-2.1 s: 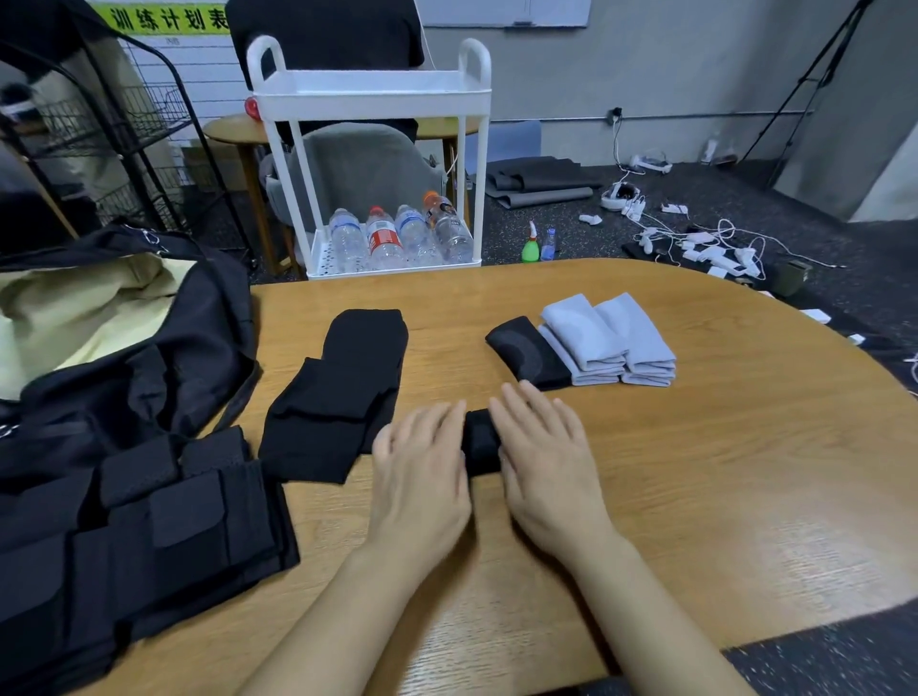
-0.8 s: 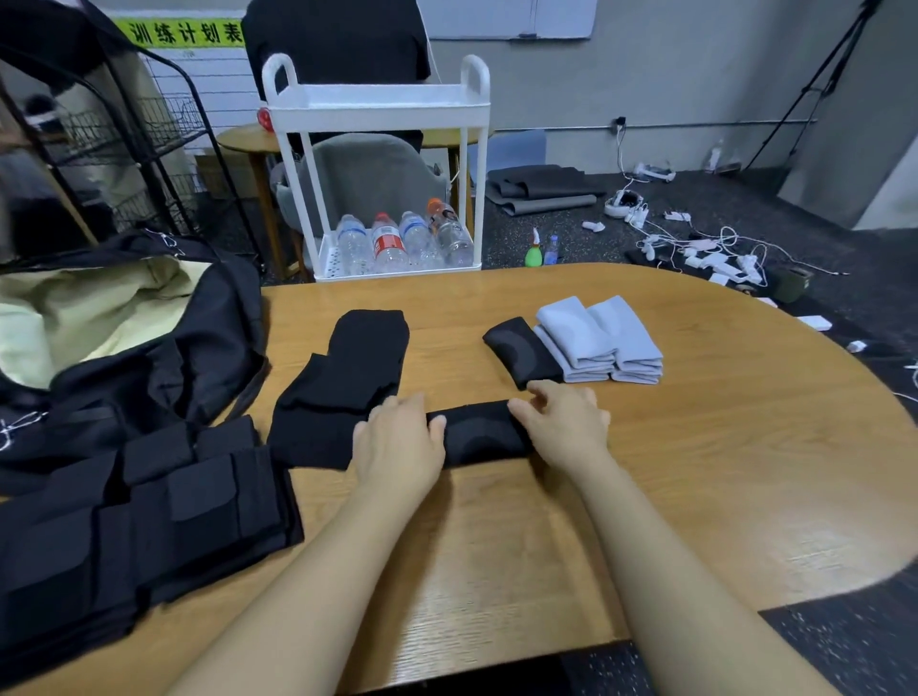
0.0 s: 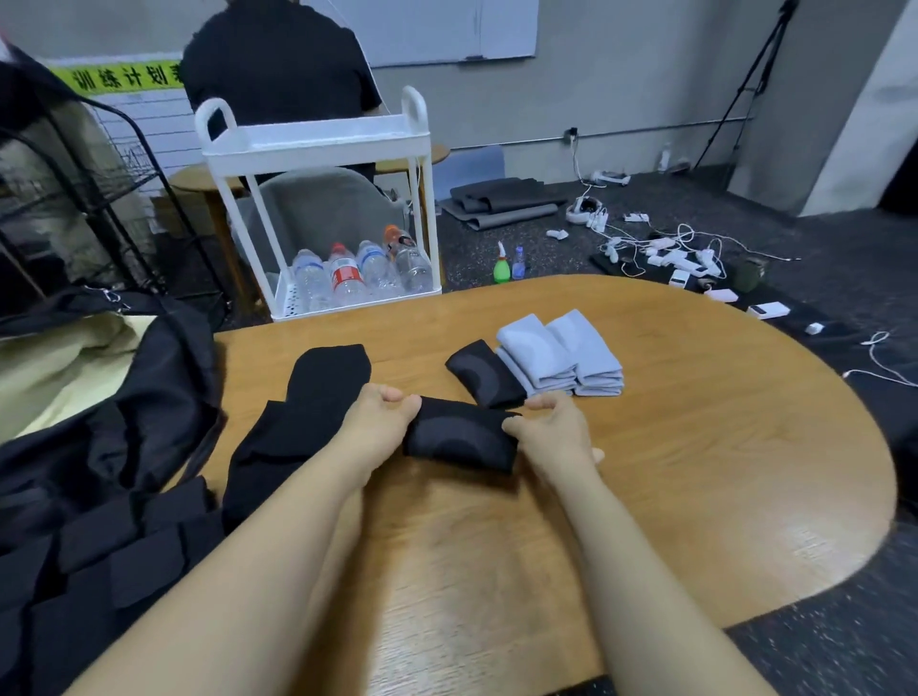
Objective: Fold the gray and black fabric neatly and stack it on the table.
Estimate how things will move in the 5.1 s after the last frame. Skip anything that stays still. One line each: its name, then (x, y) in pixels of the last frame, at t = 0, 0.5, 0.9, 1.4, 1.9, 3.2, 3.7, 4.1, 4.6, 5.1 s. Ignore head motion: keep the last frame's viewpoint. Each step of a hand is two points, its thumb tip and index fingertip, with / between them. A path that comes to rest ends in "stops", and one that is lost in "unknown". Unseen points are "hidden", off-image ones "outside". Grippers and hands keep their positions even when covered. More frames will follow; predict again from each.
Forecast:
black fabric sleeve with gray patch: (460, 433) (488, 371) (491, 372) (492, 369) stops
black fabric sleeve with gray patch: (277, 449) (277, 449) (277, 449) (277, 449) (277, 449) (341, 493) (475, 551) (476, 545) (444, 524) (441, 545)
black fabric sleeve with gray patch: (330, 382) (330, 382) (330, 382) (330, 382) (330, 382) (330, 382) (361, 417) (359, 417) (334, 418) (316, 422)
left hand: (417, 393)/(407, 401) (453, 347)/(476, 330) (467, 344)/(489, 333) (491, 354)/(490, 335) (488, 370)/(484, 342) (265, 444)/(274, 398) (379, 477)/(387, 433) (397, 479)/(399, 435) (336, 487)/(345, 438) (417, 466)/(408, 418)
right hand: (508, 417)/(522, 404) (537, 377)/(531, 373) (522, 381)/(517, 374) (520, 382)/(522, 364) (518, 393)/(522, 383) (367, 466)/(357, 476) (496, 502)/(488, 521) (496, 492)/(496, 469) (428, 492)/(446, 441) (441, 469)/(452, 417)

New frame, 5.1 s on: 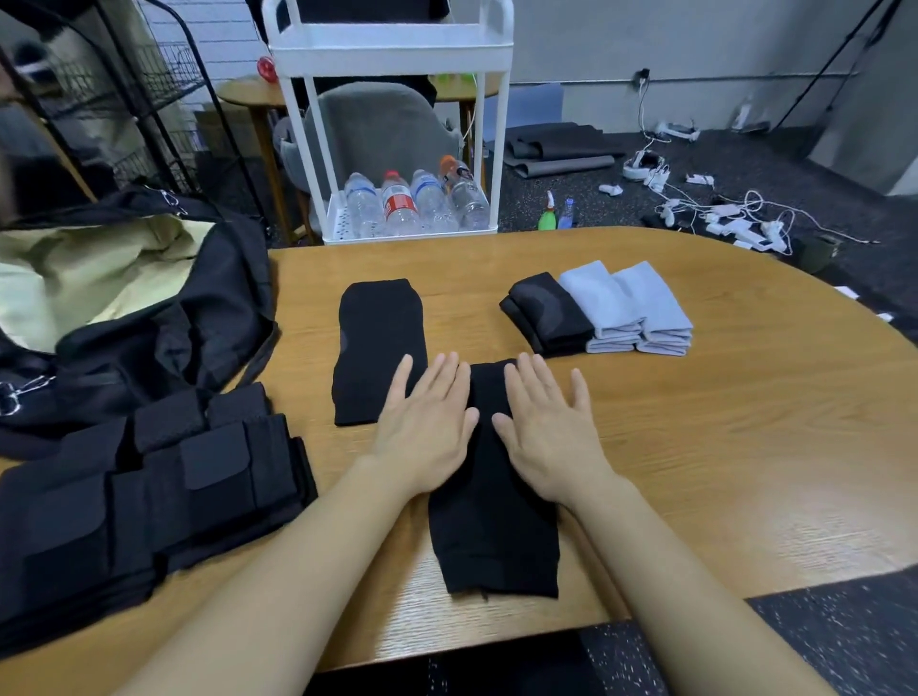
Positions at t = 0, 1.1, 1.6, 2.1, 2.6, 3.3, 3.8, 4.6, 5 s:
black fabric sleeve with gray patch: (491, 478) (485, 465) (484, 469) (488, 472) (485, 464) (488, 439) (489, 442) (489, 441) (504, 443)
left hand: (474, 400)/(465, 352) (441, 423)/(426, 361) (461, 512)/(450, 426) (428, 504)/(421, 421) (474, 594)/(472, 550) (452, 450)/(448, 467) (449, 456)/(434, 444) (489, 553)/(460, 489) (456, 493)/(451, 424)
right hand: (496, 406)/(510, 357) (550, 417)/(558, 381) (503, 505)/(511, 430) (548, 481)/(564, 420) (504, 579)/(508, 528) (523, 456)/(524, 476) (528, 462)/(539, 484) (509, 524)/(519, 473) (491, 551)/(502, 497)

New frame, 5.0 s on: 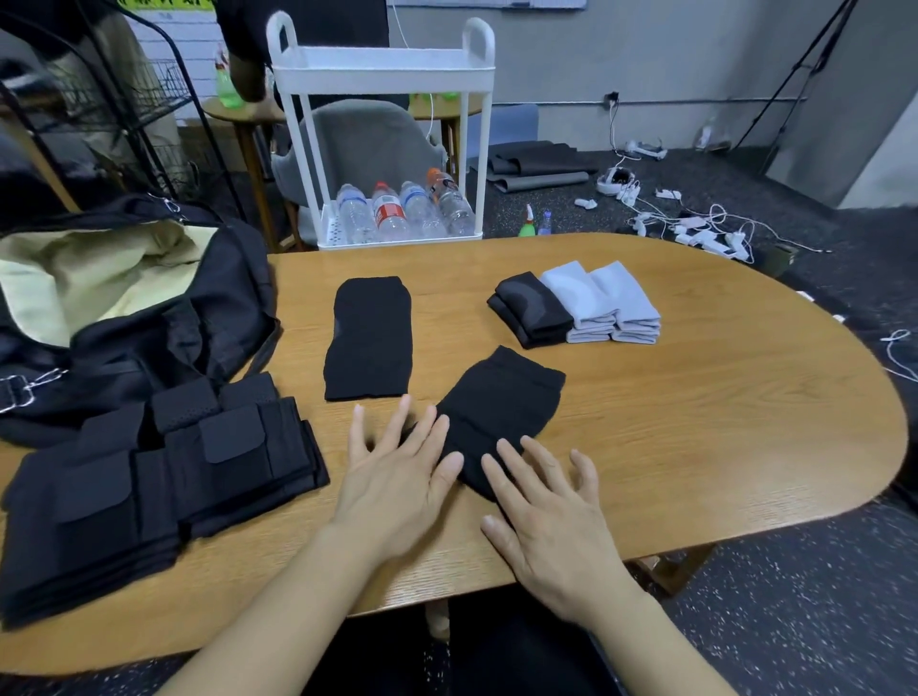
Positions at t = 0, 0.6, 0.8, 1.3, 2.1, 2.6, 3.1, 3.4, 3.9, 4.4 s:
black fabric sleeve with gray patch: (496, 418) (495, 421) (484, 417) (505, 424) (492, 417) (480, 427) (471, 431) (468, 432) (468, 406) (470, 409)
left hand: (456, 456)/(447, 403) (461, 415)/(447, 366) (518, 460)/(485, 441) (510, 439)/(490, 419) (508, 460)/(501, 429) (471, 452)/(460, 424) (464, 520)/(458, 493) (444, 477)/(451, 481) (451, 406)/(448, 417) (448, 404)/(424, 396)
right hand: (487, 511)/(495, 468) (508, 444)/(507, 412) (526, 421)/(525, 401) (540, 453)/(549, 443) (531, 433)/(528, 408) (496, 472)/(506, 458) (525, 500)/(501, 452) (526, 501)/(496, 456) (499, 407)/(497, 415) (506, 404)/(511, 395)

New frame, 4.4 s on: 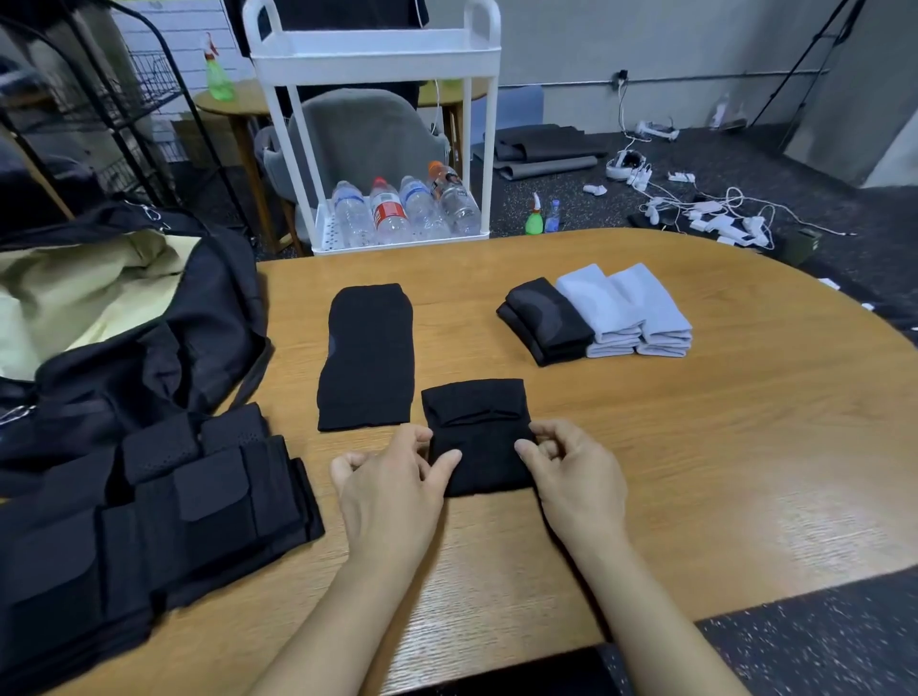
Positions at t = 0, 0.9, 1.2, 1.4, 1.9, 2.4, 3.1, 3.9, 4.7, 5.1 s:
black fabric sleeve with gray patch: (480, 441) (479, 436) (478, 440) (484, 441) (477, 440) (478, 436) (474, 412) stops
left hand: (456, 440)/(429, 428) (490, 521)/(464, 452) (483, 529)/(451, 441) (467, 513)/(444, 446) (468, 476)/(459, 483) (453, 453)/(471, 429) (441, 382)/(410, 366) (474, 440)/(456, 376) (425, 396)/(412, 382) (420, 388)/(413, 389)
right hand: (521, 436)/(527, 425) (496, 502)/(508, 463) (511, 510)/(524, 453) (539, 511)/(543, 429) (527, 512)/(495, 450) (523, 450)/(495, 430) (517, 379)/(525, 367) (485, 442)/(474, 397) (526, 387)/(528, 374) (516, 382)/(510, 364)

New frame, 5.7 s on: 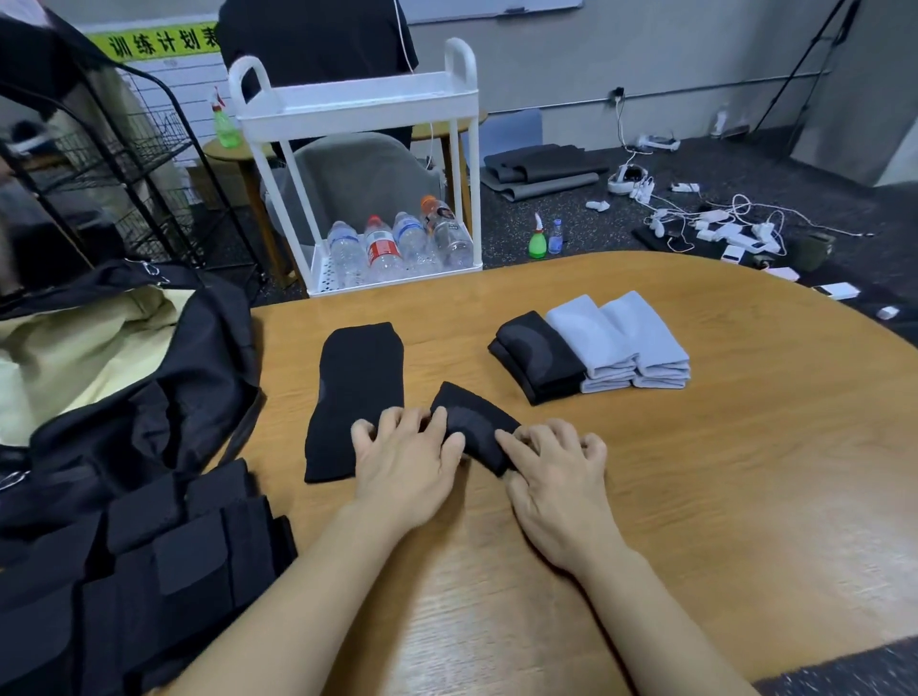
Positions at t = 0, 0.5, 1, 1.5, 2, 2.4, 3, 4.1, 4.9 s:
black fabric sleeve with gray patch: (475, 426) (474, 380) (480, 363) stops
black fabric sleeve with gray patch: (356, 395) (356, 395) (356, 395) (368, 405) (417, 480) (426, 524) (424, 540) (446, 553) (427, 540)
left hand: (453, 424)/(446, 403) (463, 377)/(454, 351) (437, 367)/(430, 336) (357, 432)/(339, 394) (399, 510)/(384, 459) (423, 573)/(404, 501) (390, 661)/(385, 530) (433, 506)/(380, 439) outside/(413, 638)
right hand: (514, 469)/(499, 442) (499, 427)/(494, 400) (495, 424)/(488, 388) (407, 485)/(393, 469) (475, 607)/(446, 574) (467, 614)/(448, 571) (456, 636)/(466, 521) (436, 474)/(434, 418) (463, 600)/(448, 554)

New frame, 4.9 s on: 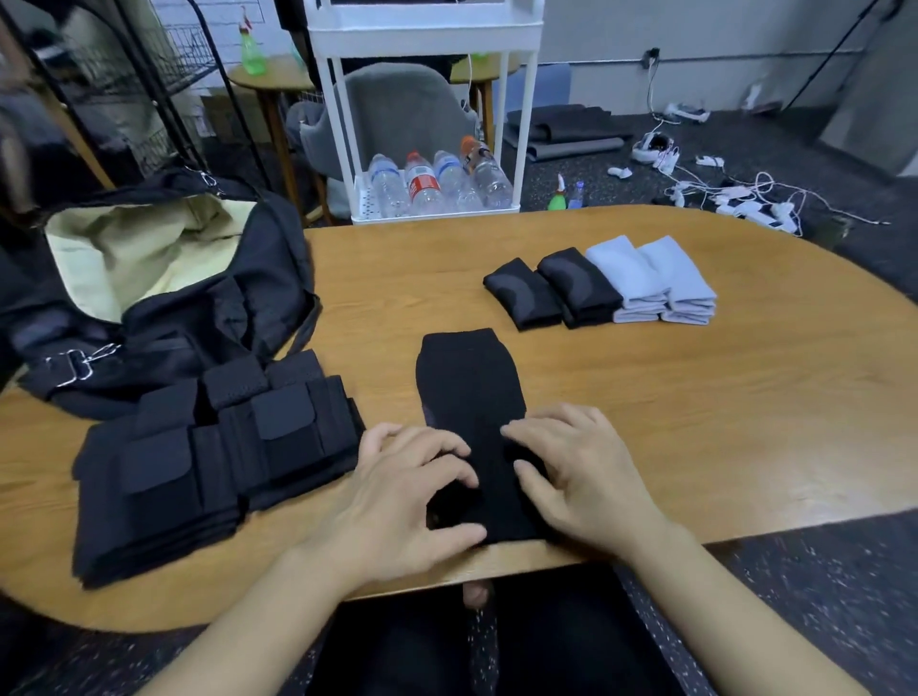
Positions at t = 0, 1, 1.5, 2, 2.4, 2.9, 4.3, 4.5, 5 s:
black fabric sleeve with gray patch: (478, 428) (474, 412) (475, 411) (473, 411) (476, 408) (507, 416) (516, 413) (521, 416) (511, 413)
left hand: (488, 527)/(476, 488) (453, 437)/(433, 400) (444, 457)/(434, 433) (504, 502)/(488, 426) (503, 503)/(452, 462) (473, 446)/(452, 395) (486, 425)/(484, 409) (526, 452)/(510, 408) (510, 452)/(494, 410)
right hand: (518, 463)/(503, 432) (513, 432)/(521, 448) (523, 427)/(534, 419) (493, 489)/(487, 436) (506, 488)/(514, 438) (486, 530)/(498, 472) (554, 441)/(568, 422) (545, 431)/(546, 397) (532, 464)/(543, 447)

